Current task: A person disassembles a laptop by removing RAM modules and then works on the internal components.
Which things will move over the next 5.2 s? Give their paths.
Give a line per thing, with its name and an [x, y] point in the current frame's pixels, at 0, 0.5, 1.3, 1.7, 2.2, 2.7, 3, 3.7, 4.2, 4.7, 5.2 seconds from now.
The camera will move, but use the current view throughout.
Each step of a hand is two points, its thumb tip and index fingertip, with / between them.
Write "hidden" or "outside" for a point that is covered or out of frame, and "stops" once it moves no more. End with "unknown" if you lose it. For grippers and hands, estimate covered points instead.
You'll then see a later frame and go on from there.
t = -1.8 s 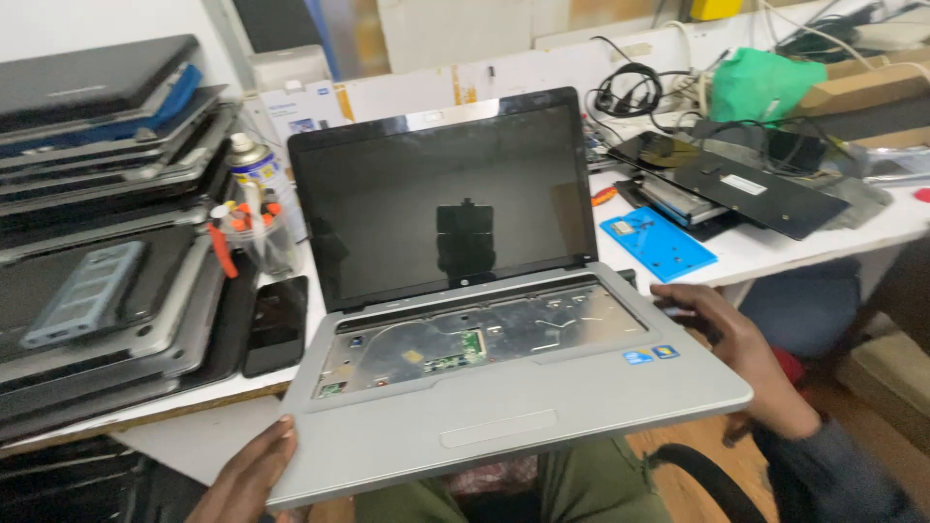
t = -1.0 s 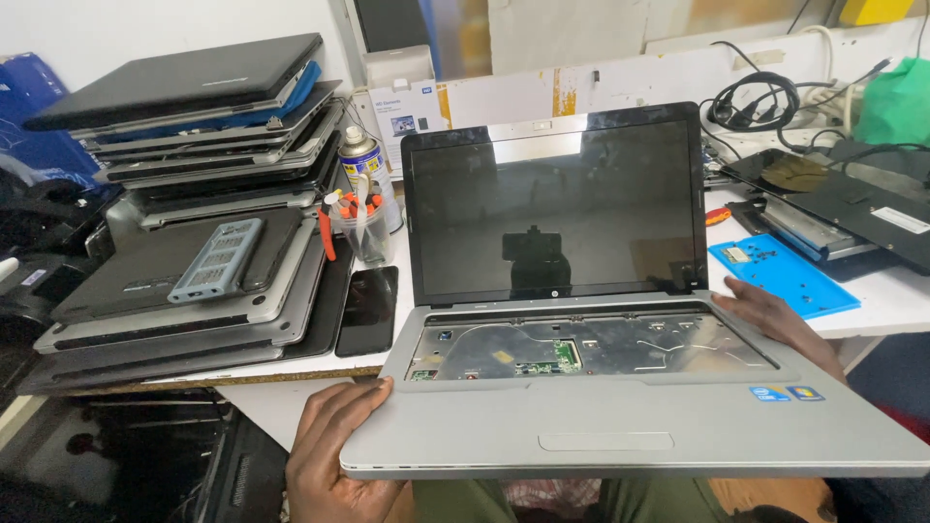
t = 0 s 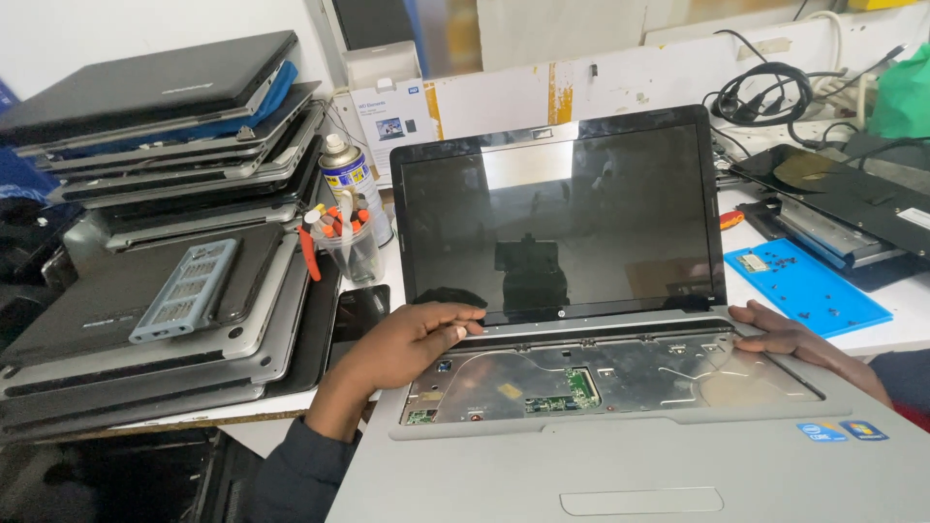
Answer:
left hand: [457, 330]/[482, 315] [448, 324]/[464, 304] [414, 429]/[425, 385] [400, 400]/[409, 358] [408, 392]/[411, 358] [403, 392]/[411, 357] [405, 389]/[410, 358] [406, 392]/[408, 357] [409, 395]/[412, 358] [406, 391]/[409, 357] [402, 388]/[409, 357]
right hand: [791, 400]/[742, 342] [791, 398]/[743, 340] [788, 385]/[740, 336] [782, 319]/[743, 327] [788, 394]/[744, 333] [759, 354]/[745, 332] [753, 353]/[743, 331] [765, 348]/[745, 330] [782, 318]/[746, 323] [767, 341]/[742, 331] [779, 318]/[741, 324]

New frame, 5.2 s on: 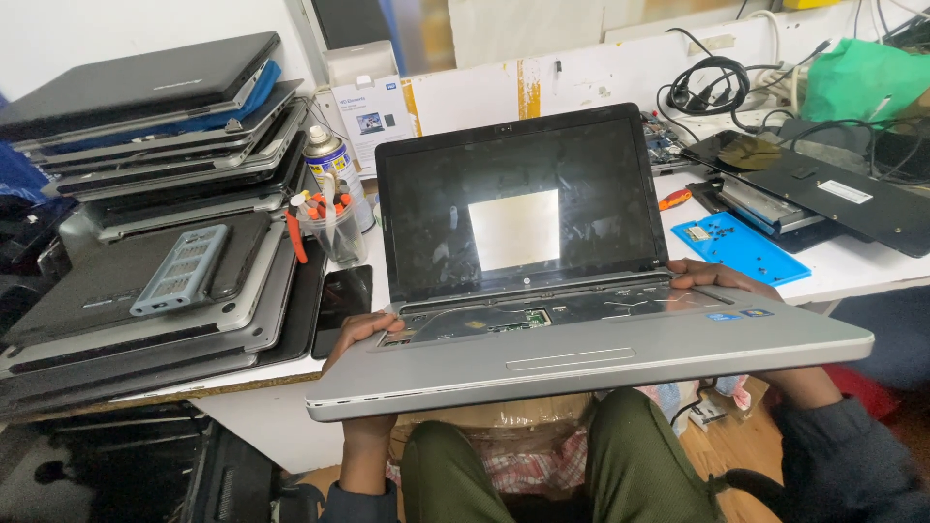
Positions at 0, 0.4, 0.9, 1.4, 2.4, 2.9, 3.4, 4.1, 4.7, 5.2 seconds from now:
silver and black HP laptop: [533, 293] [532, 294] [532, 294] [532, 294] [533, 292] [549, 292] [554, 266] [542, 247] [515, 224] [498, 214]
green RAM module: hidden hidden hidden hidden hidden hidden [535, 308] [535, 288] [525, 265] [519, 258]
black power cable: hidden hidden hidden hidden hidden [777, 389] [777, 389] [777, 389] [777, 389] [844, 317]
left hand: [380, 341]/[386, 316] [379, 342]/[386, 315] [380, 341]/[385, 315] [383, 343]/[387, 316] [382, 342]/[386, 315] [394, 372]/[394, 333] [400, 317]/[385, 328] [399, 275]/[386, 270] [376, 228]/[362, 257] [384, 215]/[372, 257]
right hand: [711, 274]/[681, 283] [696, 299]/[680, 287] [706, 284]/[682, 286] [693, 303]/[676, 285] [695, 302]/[678, 286] [691, 308]/[689, 292] [688, 276]/[688, 257] [688, 264]/[675, 247] [688, 253]/[684, 227] [721, 261]/[706, 242]

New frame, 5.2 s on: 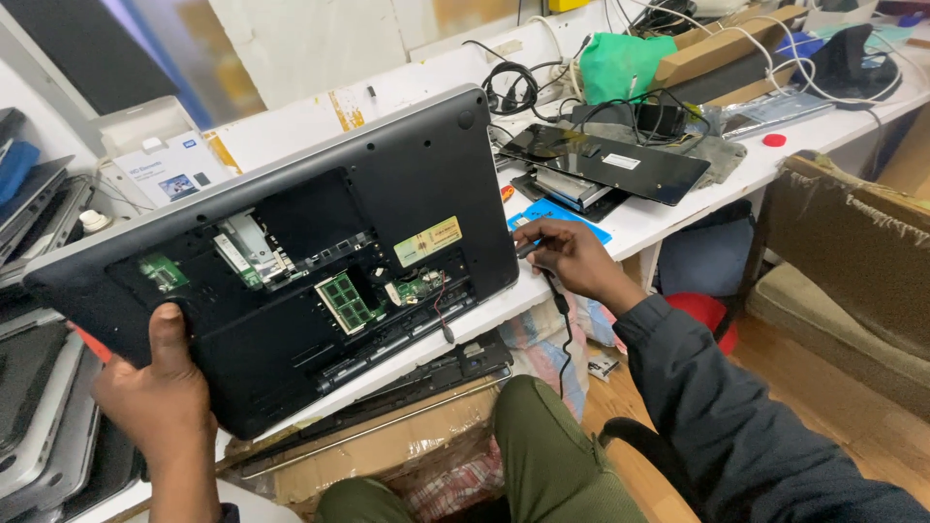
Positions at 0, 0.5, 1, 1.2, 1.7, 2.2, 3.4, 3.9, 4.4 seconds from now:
green RAM module: [346, 302] [346, 302] [346, 302] [346, 302] [329, 294] [331, 290] [324, 293] [320, 295] [313, 310]
black power cable: [559, 302] [517, 468] [501, 496] [497, 503] stops
left hand: [166, 301]/[170, 349] [169, 315]/[175, 348] [152, 300]/[172, 334] [164, 289]/[176, 319] [163, 271]/[178, 308] [177, 293]/[186, 331] [203, 297]/[197, 325] [195, 291]/[191, 321] [190, 285]/[185, 317]
right hand: [530, 251]/[512, 238] [516, 439]/[508, 445] [425, 478]/[415, 475] [417, 383]/[408, 374] [339, 318]/[322, 297] [349, 315]/[313, 275] [347, 311]/[315, 271] [355, 312]/[316, 269] [304, 280]/[269, 231]

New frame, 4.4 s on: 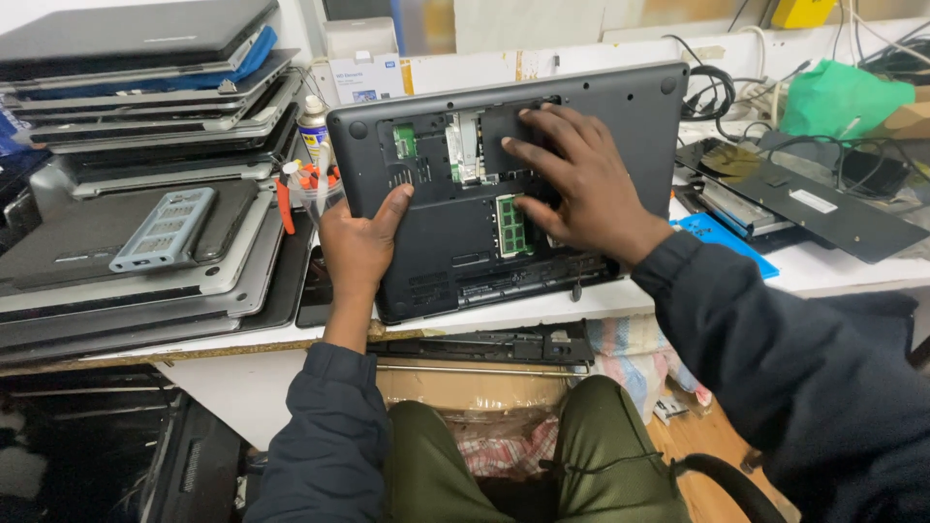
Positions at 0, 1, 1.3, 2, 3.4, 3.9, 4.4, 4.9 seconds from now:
green RAM module: [510, 227] [517, 223] [518, 222] [526, 224] [549, 210] [535, 223] [542, 221] [558, 267]
left hand: [407, 172]/[388, 199] [526, 303]/[529, 269] [520, 296]/[524, 256] [439, 244]/[398, 227] [412, 247]/[377, 215] stops
right hand: [512, 198]/[504, 144] [514, 192]/[516, 182] [515, 192]/[516, 183] [531, 192]/[524, 183] [567, 221]/[562, 218] [552, 231]/[543, 231] [553, 226]/[546, 228] [576, 281]/[581, 252]

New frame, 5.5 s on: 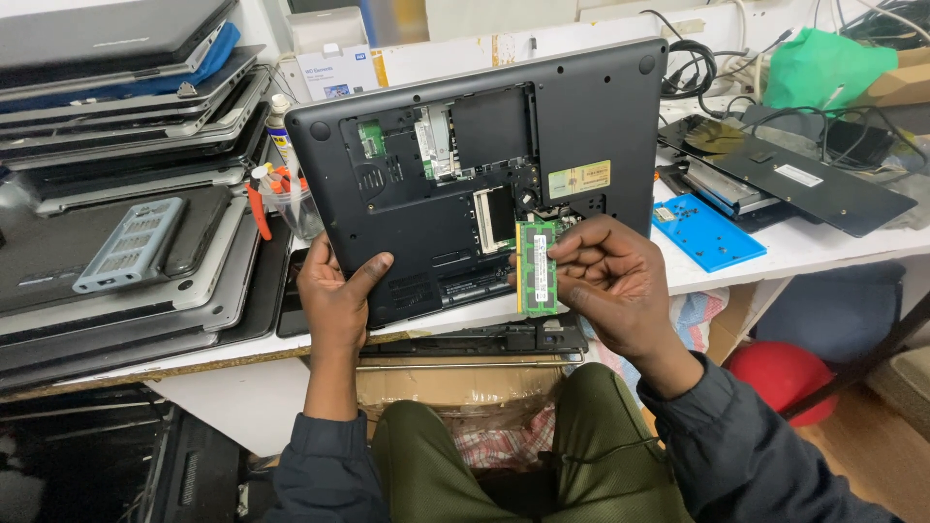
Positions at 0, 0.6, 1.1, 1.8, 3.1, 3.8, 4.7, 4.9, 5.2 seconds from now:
green RAM module: [538, 267] [514, 219] [504, 217] stops
black coin-cell battery with wires: [565, 282] [565, 282] [565, 282] [565, 282] [565, 282] [565, 282] [578, 275] [568, 271] [564, 241]
right hand: [560, 280]/[566, 250] [528, 226]/[524, 229] [522, 222]/[517, 224] [523, 226]/[513, 221] [487, 289]/[509, 225] [519, 351]/[511, 286] [576, 283]/[578, 280] [564, 273]/[571, 267] [566, 233]/[565, 224]

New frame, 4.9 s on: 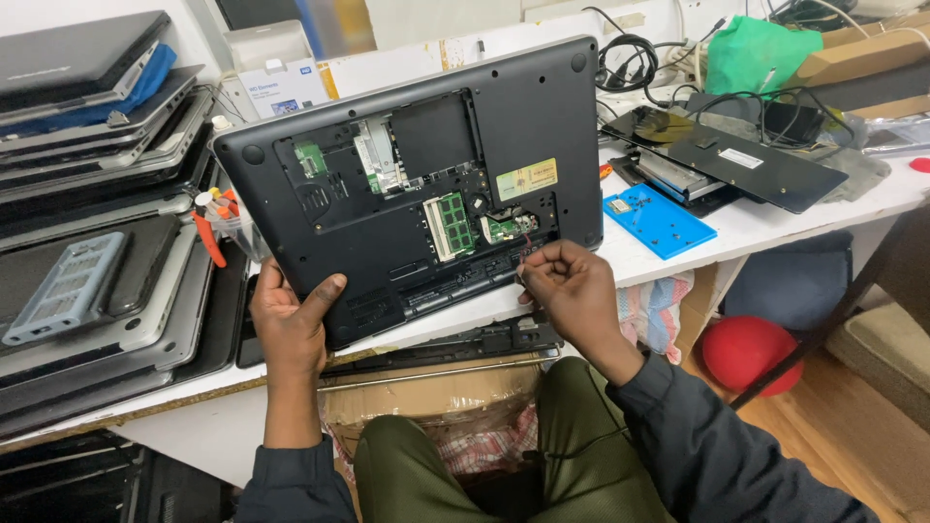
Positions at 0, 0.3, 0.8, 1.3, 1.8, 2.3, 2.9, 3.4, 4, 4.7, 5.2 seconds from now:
silver and black HP laptop: [424, 189] [425, 190] [425, 190] [425, 191] [424, 190] [422, 192] [423, 188] [424, 188] [422, 188] [434, 199] [460, 247]
green RAM module: [456, 224] [456, 224] [456, 224] [456, 224] [456, 224] [456, 224] [456, 224] [456, 224] [450, 226] [456, 235] [453, 280]
black coin-cell battery with wires: [522, 272] [512, 242] [478, 211] [471, 206] [475, 204] [474, 201] [477, 202] [477, 202] [473, 205] [481, 220] hidden
left hand: [340, 270]/[304, 248] [340, 271]/[302, 245] [339, 270]/[304, 248] [336, 272]/[303, 249] [338, 270]/[301, 247] [336, 271]/[303, 245] [338, 270]/[303, 243] [325, 270]/[282, 222] [312, 267]/[272, 217] [309, 277]/[260, 227] [314, 333]/[237, 280]
right hand: [519, 273]/[526, 267] [514, 234]/[513, 225] [485, 224]/[484, 204] [484, 209]/[473, 203] [470, 218]/[477, 217] [474, 239]/[468, 217] [514, 262]/[504, 251] [603, 214]/[613, 148] [530, 212]/[604, 91] [552, 221]/[623, 144] [570, 250]/[648, 196]

